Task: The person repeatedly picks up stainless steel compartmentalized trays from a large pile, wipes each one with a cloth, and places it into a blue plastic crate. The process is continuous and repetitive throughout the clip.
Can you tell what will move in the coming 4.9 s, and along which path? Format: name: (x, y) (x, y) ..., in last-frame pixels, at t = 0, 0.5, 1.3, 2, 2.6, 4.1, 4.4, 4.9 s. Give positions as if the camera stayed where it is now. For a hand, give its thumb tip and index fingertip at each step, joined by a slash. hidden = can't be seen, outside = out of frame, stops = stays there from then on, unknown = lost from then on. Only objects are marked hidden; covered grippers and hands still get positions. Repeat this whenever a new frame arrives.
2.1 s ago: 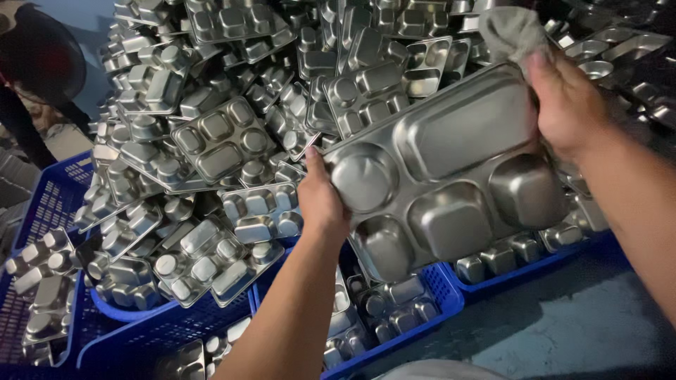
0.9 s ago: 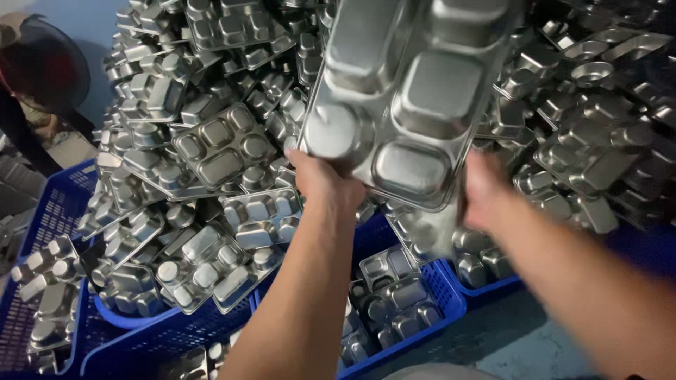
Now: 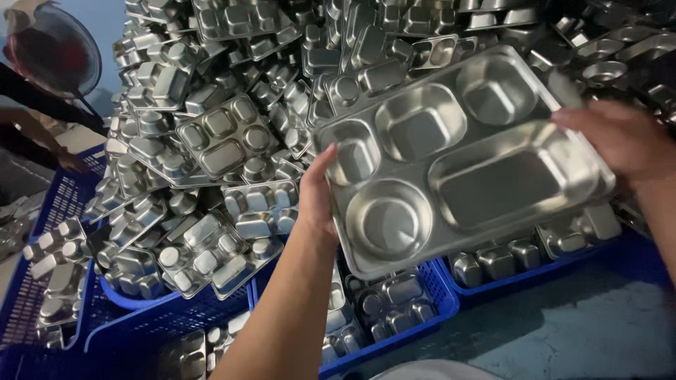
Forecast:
grey wiping cloth: (565, 93) (487, 162) (535, 186) (463, 211) (520, 115) (286, 162) (266, 150) (95, 279)
steel compartment tray: (459, 160) (446, 163) (486, 210) (493, 219) (436, 161) (204, 219) (137, 240) (22, 350)
left hand: (335, 145)/(359, 148) (380, 156)/(390, 140) (433, 197)/(435, 158) (435, 175)/(446, 184) (368, 169)/(392, 156) (103, 260)/(139, 236) (0, 312)/(38, 277) outside
right hand: (560, 113)/(549, 128) (452, 177)/(465, 169) (497, 169)/(505, 185) (455, 245)/(460, 224) (471, 160)/(481, 169) (284, 171)/(285, 145) (251, 134)/(256, 128) (71, 281)/(74, 278)

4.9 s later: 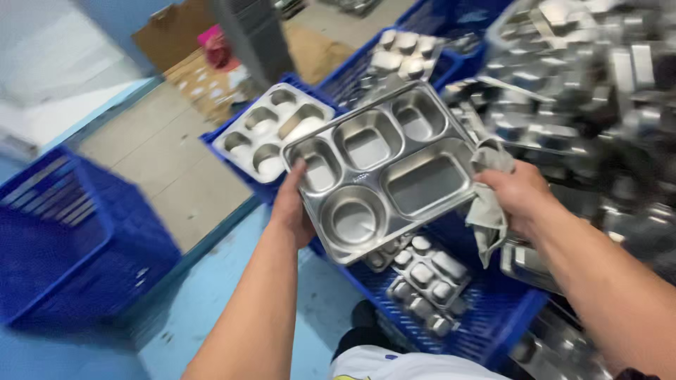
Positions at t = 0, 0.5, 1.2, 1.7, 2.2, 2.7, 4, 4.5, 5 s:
grey wiping cloth: (488, 201) (347, 113) (470, 225) (541, 372) outside outside (488, 378) (552, 295) (516, 342)
steel compartment tray: (380, 169) (266, 123) (290, 145) stops
steel compartment tray: hidden hidden hidden hidden hidden hidden (503, 251) (478, 324) outside
left hand: (305, 165)/(332, 173) (254, 172)/(256, 165) (447, 191)/(458, 192) (552, 353)/(564, 359) outside outside (471, 251)/(484, 229) (540, 251)/(564, 295) (675, 270)/outside
right hand: (475, 178)/(472, 171) (341, 102)/(341, 101) (517, 215)/(487, 208) (562, 375)/outside outside outside outside/(497, 364) (501, 337)/(552, 300) (489, 377)/(571, 347)

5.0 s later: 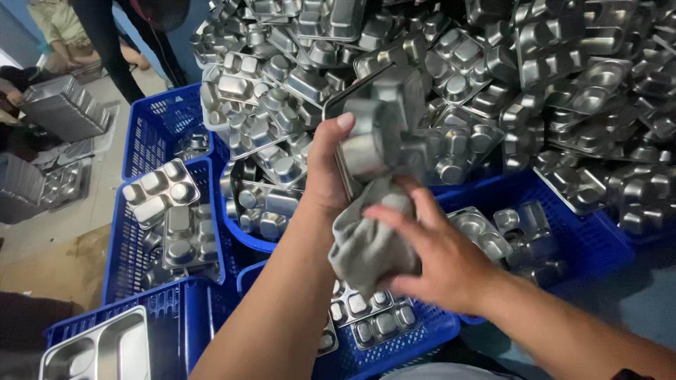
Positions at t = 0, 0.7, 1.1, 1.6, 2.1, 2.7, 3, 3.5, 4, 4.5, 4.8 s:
grey wiping cloth: (372, 237) (513, 155) (538, 112) (559, 64) (538, 150) (542, 153) (532, 168) (471, 149) (528, 119) (504, 108) (480, 99)
steel compartment tray: (382, 132) (648, 7) outside outside outside (575, 64) (578, 49) (584, 71) (635, 45) (644, 66) (615, 92)
left hand: (341, 118)/(380, 114) (382, 84)/(421, 67) (427, 87)/(457, 81) (567, 127)/(548, 64) (378, 94)/(416, 62) (501, 218)/(541, 116) (424, 136)/(388, 127) (415, 118)/(433, 123) (418, 126)/(438, 119) (425, 136)/(437, 123) (437, 151)/(448, 138)
right hand: (394, 273)/(383, 203) (505, 154)/(508, 146) (548, 128)/(540, 133) (621, 59)/(556, 59) (527, 117)/(506, 135) (532, 92)/(512, 113) (521, 128)/(517, 134) (488, 240)/(466, 194) (542, 91)/(527, 97) (494, 107)/(511, 101) (468, 112)/(466, 113)

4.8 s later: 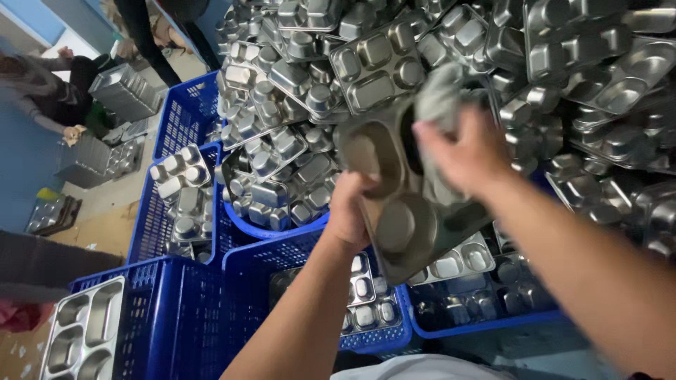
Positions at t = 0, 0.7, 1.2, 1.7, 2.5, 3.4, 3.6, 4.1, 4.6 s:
grey wiping cloth: (441, 116) (309, 191) (220, 226) (175, 238) (390, 215) (590, 254) outside (667, 292) (589, 264)
steel compartment tray: (417, 179) (177, 271) (91, 341) (83, 342) (98, 355) hidden hidden hidden hidden
steel compartment tray: (525, 287) (525, 287) (525, 287) (525, 287) (525, 287) (525, 287) (525, 287) (525, 287) (518, 229)
left hand: (372, 177)/(393, 161) (173, 286)/(206, 258) (114, 377)/(136, 356) (136, 363)/outside (350, 210)/(377, 195) (610, 229)/(622, 242) outside (542, 274)/(539, 271) (517, 245)/(499, 242)
right hand: (423, 132)/(432, 129) (297, 183)/(323, 186) (212, 245)/(223, 231) (160, 233)/(170, 232) (433, 192)/(417, 197) (631, 256)/(620, 243) outside/(635, 259) outside/(667, 280) (613, 265)/(582, 262)

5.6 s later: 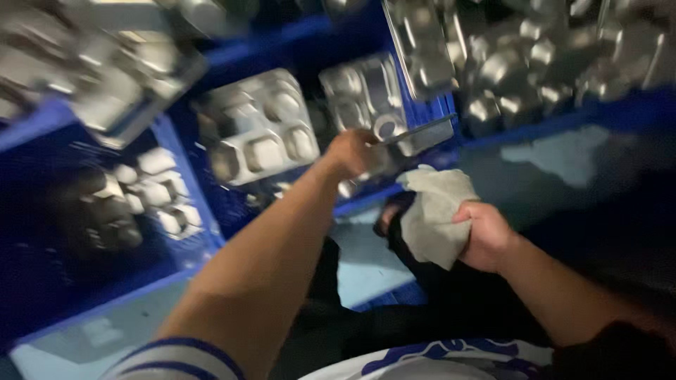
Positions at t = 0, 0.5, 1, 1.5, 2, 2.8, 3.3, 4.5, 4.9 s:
steel compartment tray: (399, 148) (397, 168) hidden hidden hidden hidden hidden hidden hidden

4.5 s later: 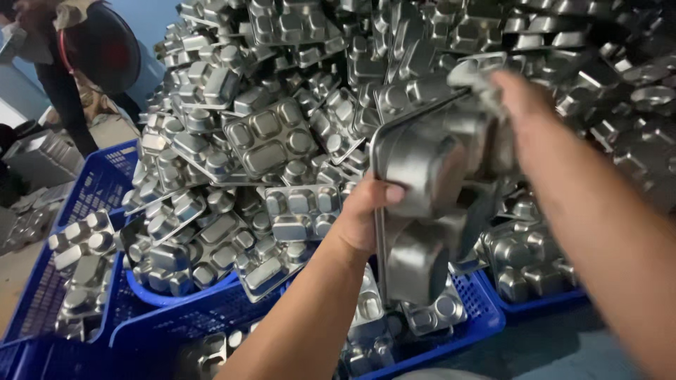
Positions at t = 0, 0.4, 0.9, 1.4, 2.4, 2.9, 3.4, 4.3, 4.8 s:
grey wiping cloth: (481, 90) (564, 102) (537, 153) (575, 89) (536, 86) (491, 121) (453, 135) (399, 220) (458, 129)
steel compartment tray: (435, 195) (447, 185) (417, 146) (431, 139) (457, 161) (484, 187) (473, 195) (477, 133) (338, 144)
left hand: (397, 189)/(435, 156) (326, 142)/(373, 138) (329, 131)/(344, 123) (370, 148)/(400, 143) (379, 146)/(404, 134) (420, 168)/(437, 143) (420, 153)/(436, 151) (412, 106)/(425, 97) (254, 144)/(310, 127)
right hand: (493, 68)/(478, 78) (600, 49)/(557, 58) (544, 135)/(538, 123) (489, 139)/(541, 94) (489, 138)/(535, 122) (449, 122)/(477, 144) (419, 126)/(406, 141) (402, 243)/(397, 234) (436, 110)/(433, 121)

